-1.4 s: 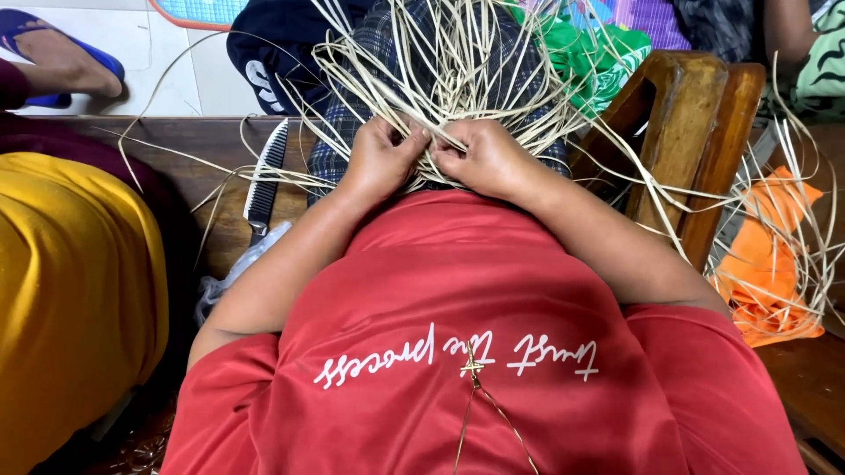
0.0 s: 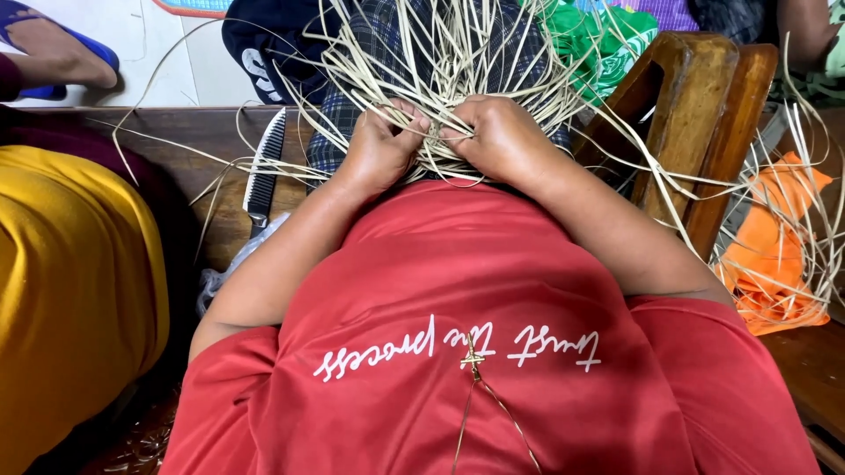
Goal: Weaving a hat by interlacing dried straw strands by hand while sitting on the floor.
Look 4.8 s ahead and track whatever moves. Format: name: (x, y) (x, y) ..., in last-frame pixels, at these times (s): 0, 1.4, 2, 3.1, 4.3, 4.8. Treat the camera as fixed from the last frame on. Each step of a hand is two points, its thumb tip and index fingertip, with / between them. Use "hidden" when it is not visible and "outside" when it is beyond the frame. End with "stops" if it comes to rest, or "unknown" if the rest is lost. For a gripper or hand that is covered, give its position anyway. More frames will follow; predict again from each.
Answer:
right hand: (447, 134)/(455, 138) (446, 134)/(455, 136) (451, 138)/(451, 140) (432, 117)/(431, 115) (460, 128)/(457, 121) (454, 143)/(459, 140)

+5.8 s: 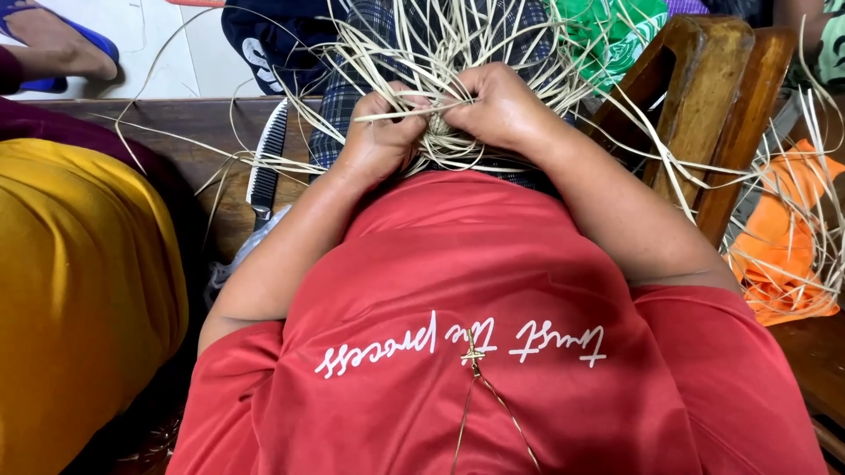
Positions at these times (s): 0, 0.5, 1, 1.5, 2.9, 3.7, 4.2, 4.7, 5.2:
partly woven straw hat with loose strands: (446, 103) (443, 103) (442, 107) (449, 104) (449, 101) (441, 109) (430, 108) stops
left hand: (425, 118)/(426, 113) (420, 111)/(421, 112) (422, 118)/(424, 111) (426, 111)/(428, 109) (424, 101)/(417, 114) (343, 86)/(341, 91) (390, 124)/(391, 131) (395, 127)/(399, 136) (391, 128)/(389, 132)
right hand: (449, 111)/(452, 118) (466, 121)/(450, 118) (447, 127)/(447, 122) (451, 120)/(449, 118) (471, 114)/(480, 85) (430, 127)/(446, 124) (412, 143)/(446, 124) (421, 120)/(437, 100) (399, 122)/(389, 113)

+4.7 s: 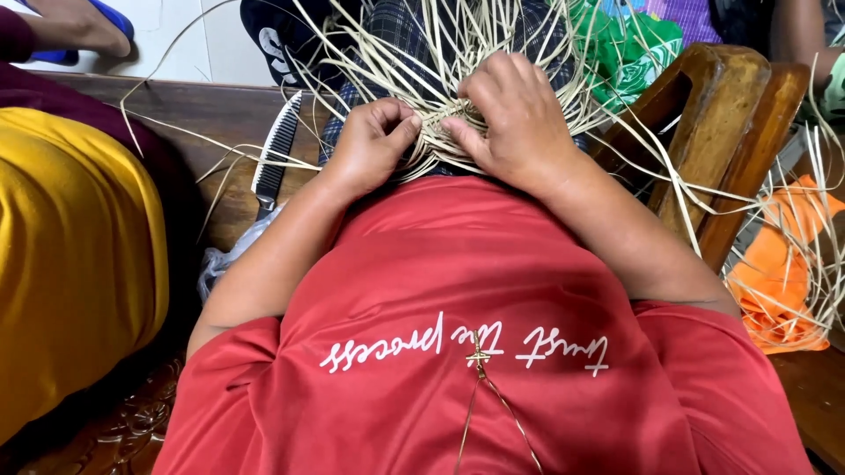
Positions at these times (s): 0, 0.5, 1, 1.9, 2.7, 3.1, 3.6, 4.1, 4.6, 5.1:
left hand: (416, 123)/(419, 132) (413, 124)/(411, 128) (413, 126)/(411, 136) (409, 123)/(409, 132) (414, 121)/(422, 118) (408, 116)/(416, 116) (409, 110)/(413, 112) (413, 117)/(413, 117) (417, 117)/(420, 129) (425, 115)/(426, 123)
right hand: (445, 118)/(463, 101) (422, 118)/(413, 109) (417, 103)/(414, 98) (430, 142)/(432, 141) (439, 129)/(443, 130) (451, 157)/(431, 143) (447, 169)/(440, 159) (450, 150)/(446, 149) (441, 135)/(448, 136) (439, 128)/(446, 123)

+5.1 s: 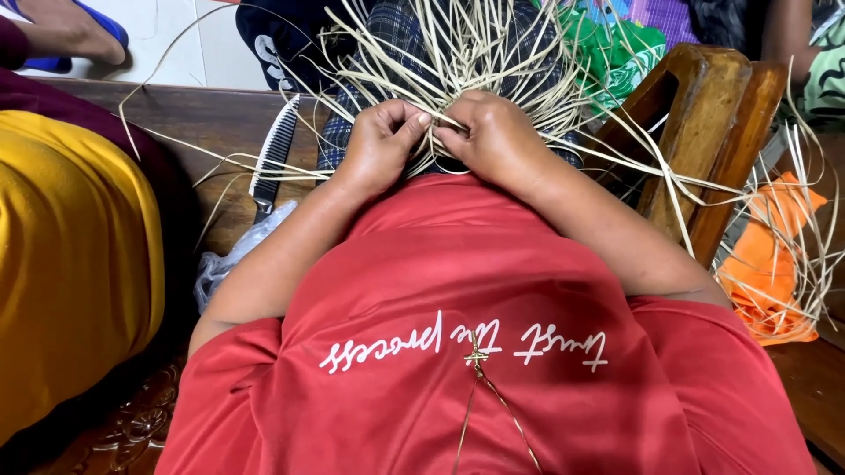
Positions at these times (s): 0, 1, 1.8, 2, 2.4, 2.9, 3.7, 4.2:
partly woven straw hat with loose strands: (452, 103) (458, 104) (453, 108) (461, 113) (471, 112) (472, 111) (466, 114) (465, 106)
right hand: (441, 133)/(448, 129) (447, 131)/(453, 123) (448, 132)/(450, 134) (441, 116)/(439, 117) (451, 108)/(444, 107) (441, 114)/(440, 109) (466, 136)/(462, 129) (458, 134)/(468, 134)

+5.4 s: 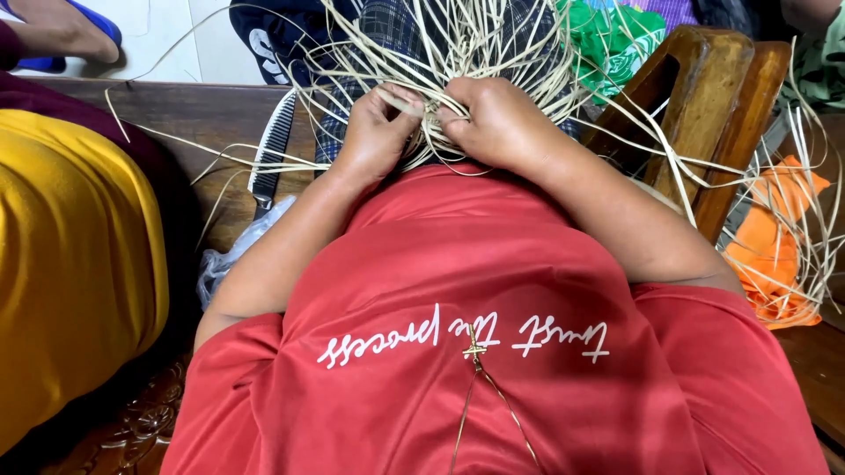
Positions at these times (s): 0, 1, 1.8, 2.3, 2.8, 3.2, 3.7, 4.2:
right hand: (448, 119)/(458, 121) (444, 99)/(431, 94) (433, 104)/(431, 97) (420, 105)/(415, 93) (437, 135)/(434, 130) (457, 127)/(449, 110) (438, 126)/(452, 130) (436, 123)/(439, 132)

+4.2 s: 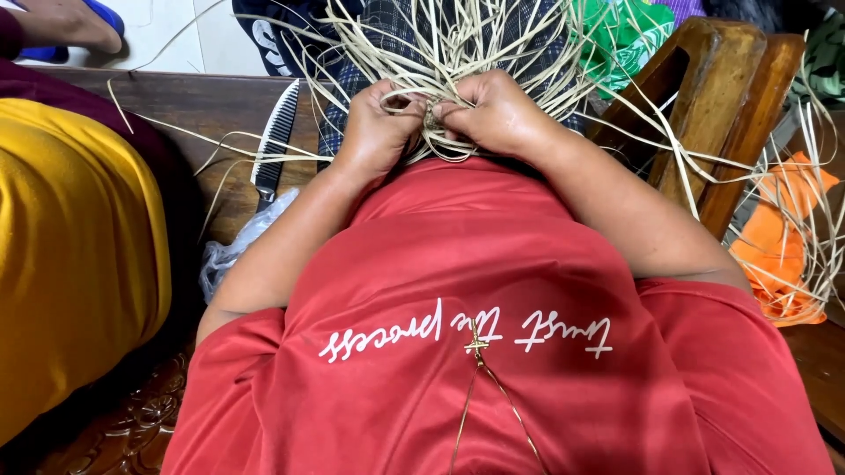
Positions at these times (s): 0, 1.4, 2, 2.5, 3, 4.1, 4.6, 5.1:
partly woven straw hat with loose strands: (446, 90) (462, 86) (463, 95) (457, 97) (459, 95) (466, 93) (467, 95) (467, 88)
left hand: (421, 107)/(421, 101) (419, 97)/(414, 101) (421, 95)/(418, 102) outside/(290, 4) (420, 101)/(396, 84) (439, 79)/(438, 76) (446, 90)/(442, 85) (447, 80)/(444, 78)
right hand: (442, 115)/(445, 125) (504, 56)/(484, 31) (472, 132)/(496, 89) (441, 131)/(464, 133) (442, 125)/(462, 125) (470, 126)/(466, 114) (484, 101)/(479, 98) (468, 107)/(472, 111)

